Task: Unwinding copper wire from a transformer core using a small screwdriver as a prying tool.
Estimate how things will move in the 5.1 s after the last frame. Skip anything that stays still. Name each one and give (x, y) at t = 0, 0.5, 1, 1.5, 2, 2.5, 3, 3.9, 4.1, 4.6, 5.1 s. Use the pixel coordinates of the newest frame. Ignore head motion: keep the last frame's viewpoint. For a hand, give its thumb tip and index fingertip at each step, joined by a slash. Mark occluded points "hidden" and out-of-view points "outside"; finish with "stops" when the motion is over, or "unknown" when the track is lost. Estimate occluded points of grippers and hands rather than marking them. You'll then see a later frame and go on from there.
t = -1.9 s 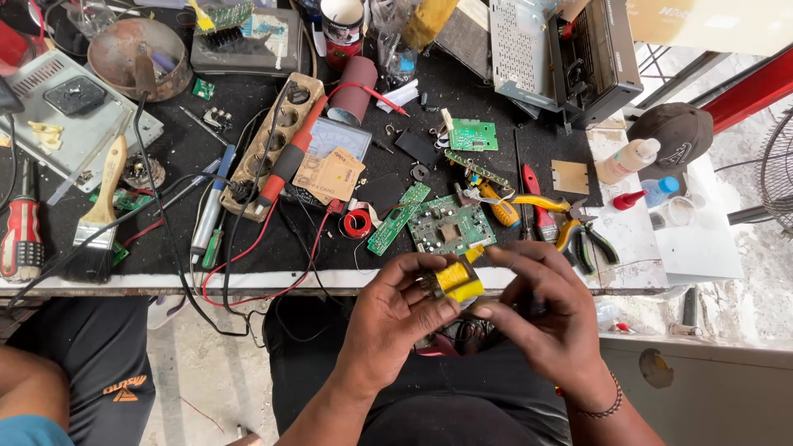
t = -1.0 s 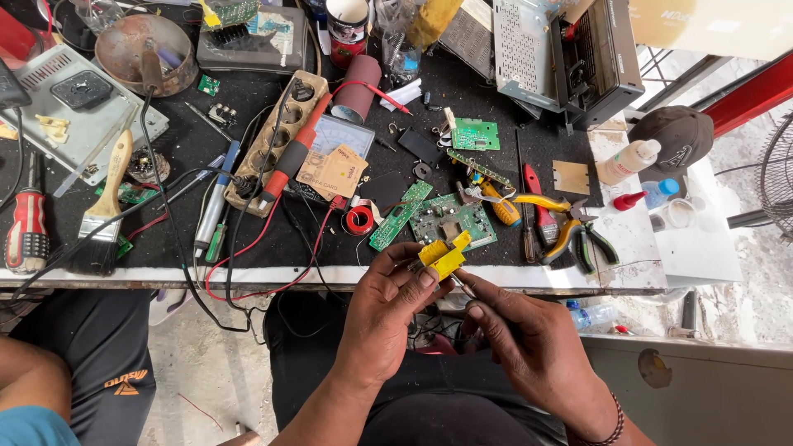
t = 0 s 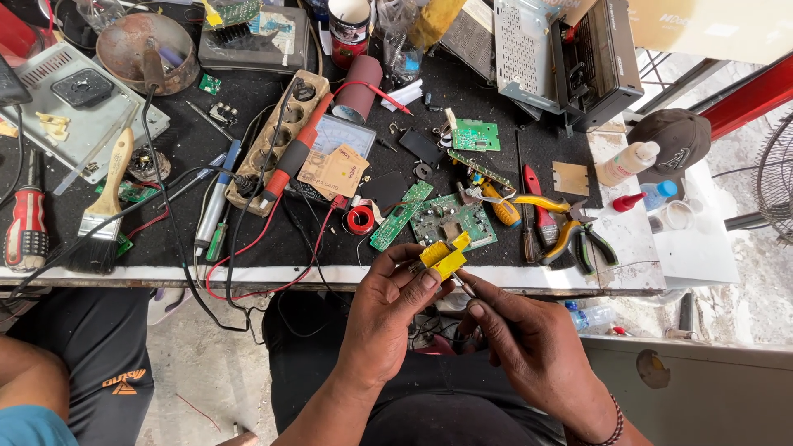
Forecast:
yellow-taped transformer: (441, 259) (443, 259) (440, 262) (440, 264) (442, 265) (444, 264) (447, 268) (451, 268) (450, 269) (449, 275) (445, 276)
left hand: (433, 278)/(428, 251) (434, 279)/(430, 252) (440, 288)/(428, 255) (442, 294)/(425, 261) (446, 295)/(428, 264) (447, 294)/(430, 263) (452, 298)/(434, 269) (457, 292)/(445, 252) (452, 289)/(452, 242) (452, 295)/(451, 244) (445, 294)/(445, 247)
right hand: (478, 310)/(457, 270) (478, 309)/(458, 271) (477, 308)/(455, 281) (471, 312)/(452, 280) (468, 303)/(448, 310) (465, 300)/(447, 292) (467, 303)/(448, 292) (469, 302)/(455, 292) (467, 303)/(447, 296) (468, 306)/(450, 296) (463, 305)/(451, 311)

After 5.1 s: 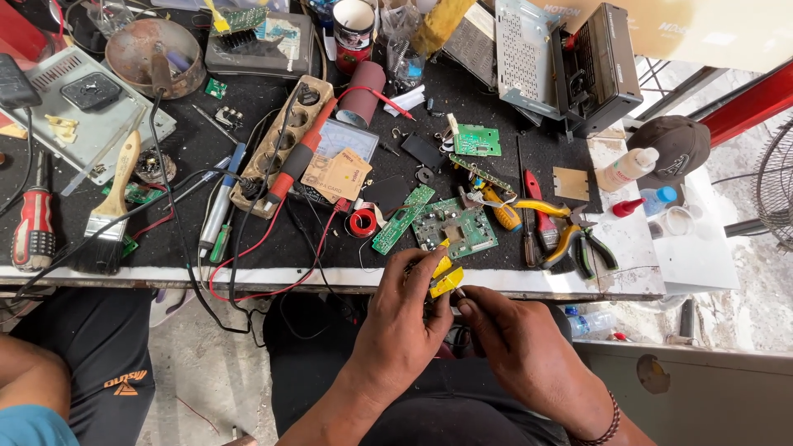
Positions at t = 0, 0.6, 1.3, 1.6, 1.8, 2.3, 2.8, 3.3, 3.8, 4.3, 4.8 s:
yellow-taped transformer: (445, 278) (445, 279) (444, 279) (441, 275) (435, 269) (442, 268) (446, 263) (440, 249) (420, 237) (428, 243) (425, 246)
small screwdriver: (461, 294) (459, 293) (460, 287) (458, 281) (451, 280) (487, 253) (504, 250) (520, 250) (475, 274) (457, 279) (449, 278)
left hand: (444, 296)/(444, 249) (445, 297)/(445, 251) (444, 299)/(446, 252) (439, 296)/(441, 248) (438, 289)/(436, 244) (423, 273)/(443, 252) (438, 281)/(441, 254) (427, 260)/(435, 236) (409, 249)/(424, 230) (422, 259)/(427, 229) (424, 265)/(428, 234)
right hand: (462, 306)/(450, 312) (459, 304)/(455, 318) (468, 303)/(481, 318) (463, 296)/(480, 308) (457, 296)/(455, 292) (454, 290)/(452, 241) (459, 283)/(458, 258) (472, 264)/(474, 227) (475, 282)/(456, 276) (460, 290)/(447, 275) (452, 293)/(454, 293)

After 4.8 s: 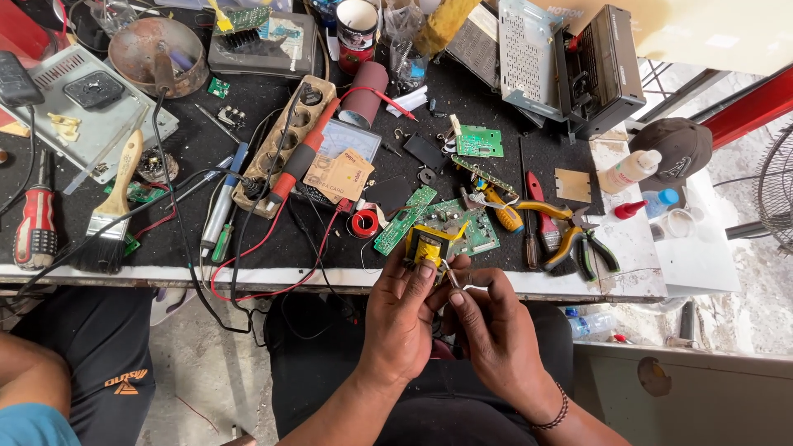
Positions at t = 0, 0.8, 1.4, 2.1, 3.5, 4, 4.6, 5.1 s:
yellow-taped transformer: (429, 248) (414, 249) (452, 291) (441, 275) (423, 272) (428, 273) (438, 276) (438, 276)
small screwdriver: (454, 280) (491, 288) (520, 276) (523, 270) (456, 291) (460, 290) stops
left hand: (429, 267)/(432, 235) (421, 272)/(397, 234) (460, 315)/(446, 271) (439, 289)/(431, 248) (436, 281)/(425, 246) (437, 285)/(430, 247) (452, 287)/(432, 250) (449, 291)/(432, 257)
right hand: (456, 295)/(458, 295) (453, 312)/(482, 319) (469, 302)/(467, 281) (490, 280)/(475, 269) (457, 307)/(447, 280) (459, 308)/(457, 282) (464, 305)/(465, 294) (466, 310)/(464, 294)

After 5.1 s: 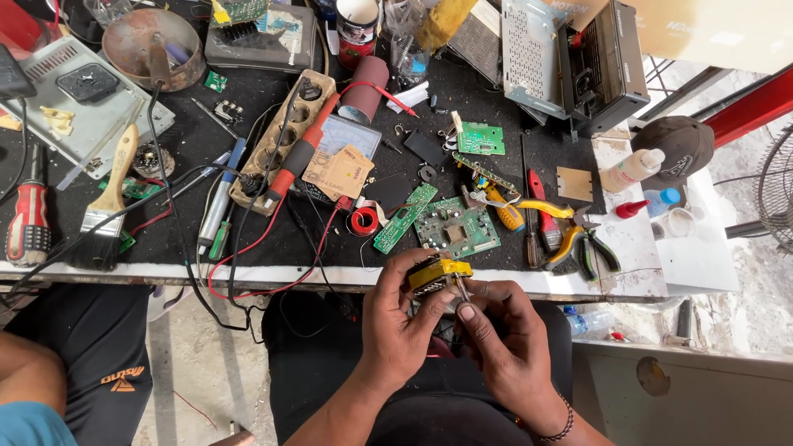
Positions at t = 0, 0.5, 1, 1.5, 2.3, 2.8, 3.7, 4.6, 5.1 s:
yellow-taped transformer: (439, 275) (440, 290) (412, 267) (440, 294) (449, 305) (457, 300) (436, 280) (426, 278) (425, 309)
small screwdriver: (463, 292) (473, 307) (469, 291) (482, 280) (500, 283) (519, 289) (518, 274) (467, 294) (465, 323)
left hand: (450, 291)/(433, 256) (448, 323)/(442, 269) (439, 286)/(402, 248) (459, 318)/(445, 247) (458, 337)/(441, 285) (455, 327)/(448, 269) (440, 296)/(430, 256) (440, 295)/(432, 254) (441, 322)/(433, 283)
right hand: (467, 310)/(465, 294) (478, 311)/(469, 298) (479, 308)/(463, 294) (451, 302)/(445, 266) (468, 332)/(452, 297) (473, 331)/(469, 274) (489, 297)/(483, 250) (475, 315)/(460, 277) (473, 345)/(457, 304)

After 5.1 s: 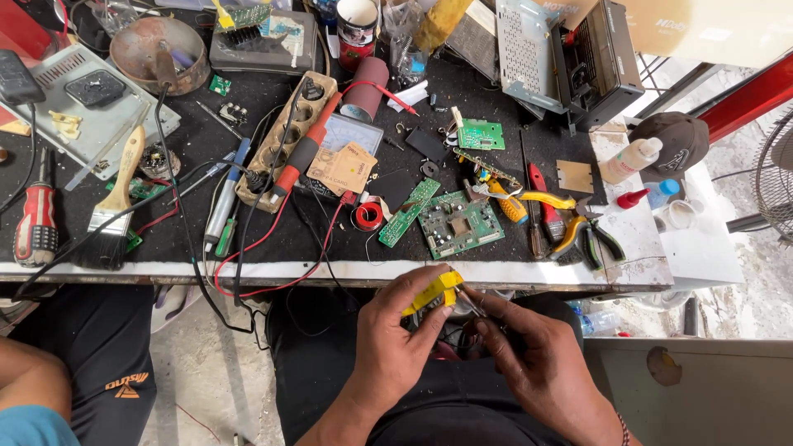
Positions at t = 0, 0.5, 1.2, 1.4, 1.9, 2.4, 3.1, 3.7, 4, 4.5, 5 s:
yellow-taped transformer: (434, 294) (453, 318) (454, 335) (458, 334) (460, 348) (464, 369) (456, 361) (451, 386) (456, 399) (463, 406) (471, 409)
small screwdriver: (475, 307) (474, 336) (482, 344) (487, 342) (494, 352) (506, 363) (492, 362) (489, 387) (495, 398) (509, 405) (499, 380)
left hand: (450, 306)/(441, 267) (452, 335)/(449, 288) (468, 344)/(466, 311) (477, 340)/(467, 304) (473, 358)/(469, 321) (481, 387)/(482, 343) (471, 361)/(466, 324) (476, 380)/(478, 362) (488, 409)/(482, 382) (487, 438)/(498, 411) outside/(520, 430)
right hand: (483, 327)/(465, 288) (481, 356)/(469, 321) (492, 365)/(480, 337) (497, 362)/(486, 334) (507, 367)/(490, 339) (527, 373)/(495, 353) (510, 380)/(484, 348) (503, 404)/(478, 371) (515, 413)/(487, 381) (532, 418)/(496, 395) (528, 397)/(493, 378)

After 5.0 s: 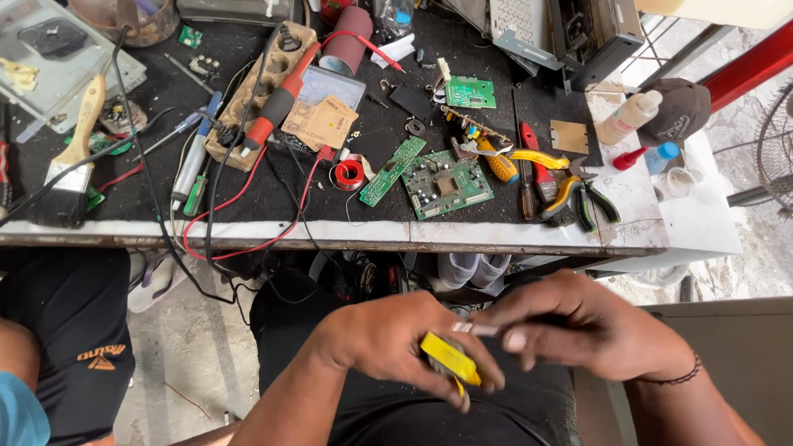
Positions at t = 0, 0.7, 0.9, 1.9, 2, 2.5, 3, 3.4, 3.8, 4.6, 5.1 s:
yellow-taped transformer: (449, 361) (440, 212) (430, 203) (428, 172) (427, 170) (415, 165) (415, 170) (414, 173) (413, 177) (442, 179) (462, 185)
small screwdriver: (478, 330) (493, 194) (505, 177) (487, 178) (490, 179) (516, 182) (538, 187) (544, 187) (527, 184) (512, 182) (526, 177)
ferrite core half with yellow tape: hidden (458, 208) (463, 198) (466, 176) (470, 179) (478, 189) (496, 194) (508, 194) (495, 184) hidden hidden
left hand: (460, 407)/(500, 382) (448, 207)/(448, 193) (429, 185)/(436, 180) (430, 165)/(428, 153) (428, 161)/(428, 149) (409, 157)/(424, 150) (397, 166)/(423, 152) (395, 171)/(420, 155) (393, 170)/(425, 154) (439, 183)/(438, 159) (441, 186)/(453, 164)
right hand: (509, 345)/(473, 329) (454, 206)/(452, 200) (476, 187)/(468, 185) (445, 196)/(454, 169) (450, 200)/(457, 174) (468, 197)/(475, 175) (480, 204)/(495, 189) (487, 198)/(497, 180) (481, 186)/(489, 176) (455, 197)/(472, 157) (473, 187)/(484, 165)

